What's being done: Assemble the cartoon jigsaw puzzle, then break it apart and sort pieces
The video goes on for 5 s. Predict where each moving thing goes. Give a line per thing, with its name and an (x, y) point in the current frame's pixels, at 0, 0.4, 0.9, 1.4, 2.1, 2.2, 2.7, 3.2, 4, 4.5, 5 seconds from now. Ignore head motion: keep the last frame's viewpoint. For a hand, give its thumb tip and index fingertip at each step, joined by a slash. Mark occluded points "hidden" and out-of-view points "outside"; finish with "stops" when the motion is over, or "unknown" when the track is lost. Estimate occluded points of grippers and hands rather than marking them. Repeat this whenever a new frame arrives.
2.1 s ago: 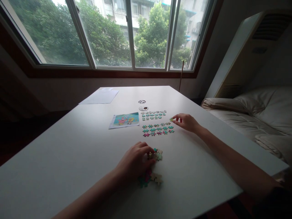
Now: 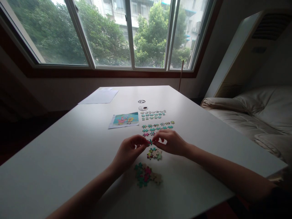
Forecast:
pink and teal puzzle piece: (151, 142) (153, 137) (161, 124) (161, 124) (173, 123) (175, 126) (176, 130) stops
green edge puzzle piece: hidden hidden hidden hidden hidden hidden hidden hidden (153, 144) (154, 142) (163, 122)
left hand: (148, 145)/(149, 145) (146, 145)/(147, 146) (150, 157)/(154, 152) (150, 158)/(156, 154) (150, 158)/(154, 156) (150, 157)/(154, 157) (150, 157)/(153, 157) (151, 158)/(153, 157) (150, 146)/(150, 150) (150, 145)/(150, 150) (149, 157)/(151, 153)
right hand: (155, 143)/(154, 143) (159, 137)/(158, 137) (167, 125)/(166, 124) (167, 126)/(166, 125) (174, 124)/(174, 125) (177, 126)/(177, 126) (178, 132)/(177, 131) (175, 129)/(174, 129) (160, 144)/(159, 144) (160, 141)/(159, 140) (169, 124)/(168, 123)

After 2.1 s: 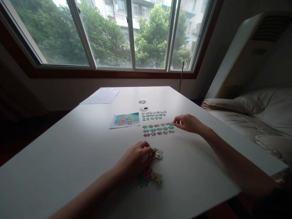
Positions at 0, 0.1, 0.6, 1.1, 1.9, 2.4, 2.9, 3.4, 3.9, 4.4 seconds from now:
pink and teal puzzle piece: (175, 123) (176, 126) (178, 130) stops
green edge puzzle piece: hidden hidden hidden hidden (156, 144) (156, 141) (165, 122) (166, 119) (166, 117) (165, 117)
left hand: (152, 157)/(156, 156) (152, 157)/(156, 156) (152, 157)/(155, 156) (153, 158)/(155, 156) (152, 145)/(152, 149) (152, 145)/(152, 150) (151, 156)/(152, 152) (150, 156)/(153, 155) stops
right hand: (176, 125)/(176, 125) (179, 126)/(178, 126) (179, 132)/(178, 131) (177, 129)/(175, 129) (162, 144)/(160, 144) (161, 141)/(160, 140) (170, 124)/(170, 123) (170, 121)/(169, 121) (168, 118)/(168, 118) (165, 117)/(166, 117)

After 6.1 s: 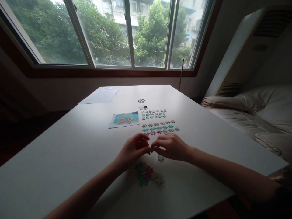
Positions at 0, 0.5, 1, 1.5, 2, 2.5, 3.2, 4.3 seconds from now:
yellow patterned puzzle piece: (150, 150) (155, 137) (158, 130) (160, 128) (179, 119) (177, 121) stops
teal puzzle piece: (155, 148) (155, 148) (155, 148) (151, 150) (150, 152) (149, 148) (152, 146) (159, 129)
left hand: (151, 148)/(148, 141) (148, 147)/(151, 144) (149, 153)/(155, 150) (148, 152)/(151, 150) (147, 152)/(150, 153) (145, 146)/(144, 150) (148, 145)/(147, 148) (149, 148)/(150, 147)
right hand: (155, 148)/(154, 149) (161, 136)/(159, 136) (164, 131)/(162, 131) (165, 128)/(164, 128) (181, 119)/(181, 119) (180, 121)/(180, 122) (157, 145)/(157, 147) (165, 131)/(163, 131)

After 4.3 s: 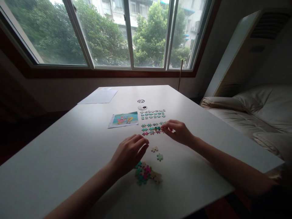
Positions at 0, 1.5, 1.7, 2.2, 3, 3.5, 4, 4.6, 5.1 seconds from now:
teal puzzle piece: (158, 128) (181, 118) stops
beige-backed puzzle piece: (154, 150) (150, 149) (150, 148) (149, 147) (151, 145) (151, 144) (151, 144) (155, 134) (159, 127)
left hand: (147, 146)/(149, 146) (147, 151)/(149, 151) (147, 150)/(149, 150) (146, 150)/(148, 151) (148, 145)/(148, 150) (149, 148)/(149, 149) (149, 144)/(148, 147) (150, 147)/(151, 148) (153, 159)/(159, 158)
right hand: (163, 130)/(162, 130) (184, 119)/(182, 118) (183, 120)/(180, 120) (183, 120)/(180, 120) (155, 148)/(153, 144) (155, 147)/(156, 147) (154, 149)/(152, 142) (159, 139)/(157, 133) (163, 132)/(161, 126)

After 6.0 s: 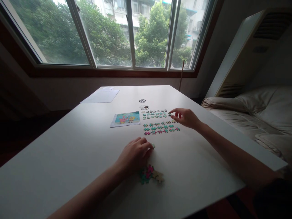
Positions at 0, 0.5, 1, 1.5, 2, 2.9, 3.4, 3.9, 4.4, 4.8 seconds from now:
pale green puzzle piece: (153, 147) (152, 146) (152, 146) (153, 147) (152, 147) (149, 146) (151, 146) (149, 144) (160, 122) (159, 123)
left hand: (149, 150)/(152, 151) (149, 149)/(152, 151) (149, 150)/(152, 151) (149, 150)/(152, 151) (148, 150)/(152, 151) (148, 147)/(148, 147) (149, 147)/(149, 149) (148, 142)/(148, 147) stops
right hand: (172, 117)/(171, 114) (171, 116)/(170, 114) (169, 113)/(170, 112) (169, 112)/(170, 110) (170, 111)/(169, 110) (153, 150)/(152, 146) (153, 149)/(154, 145) (154, 144)/(153, 144) (164, 124)/(163, 124) (164, 125)/(162, 125)

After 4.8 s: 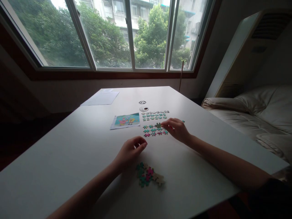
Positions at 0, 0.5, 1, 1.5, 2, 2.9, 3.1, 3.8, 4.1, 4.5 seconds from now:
pale green puzzle piece: (158, 125) (165, 113) (170, 111) stops
pile of colorful puzzle pieces: (149, 175) (149, 175) (149, 175) (149, 175) (149, 175) (149, 175) (148, 174) (150, 161) (153, 161) (153, 158)
left hand: (146, 144)/(146, 147) (145, 144)/(145, 147) (145, 144)/(145, 147) (145, 144)/(145, 148) (145, 145)/(145, 148) (141, 175)/(140, 162) (139, 194)/(139, 166) (149, 173)/(148, 155) (156, 174)/(152, 156) (153, 158)/(151, 151)
right hand: (163, 127)/(161, 126) (167, 114)/(166, 115) (170, 112)/(170, 112) (169, 112)/(167, 112) (166, 111)/(165, 111) (159, 126)/(159, 124) (161, 176)/(155, 161) (162, 160)/(158, 154) (164, 157)/(162, 153) (163, 146)/(161, 147)

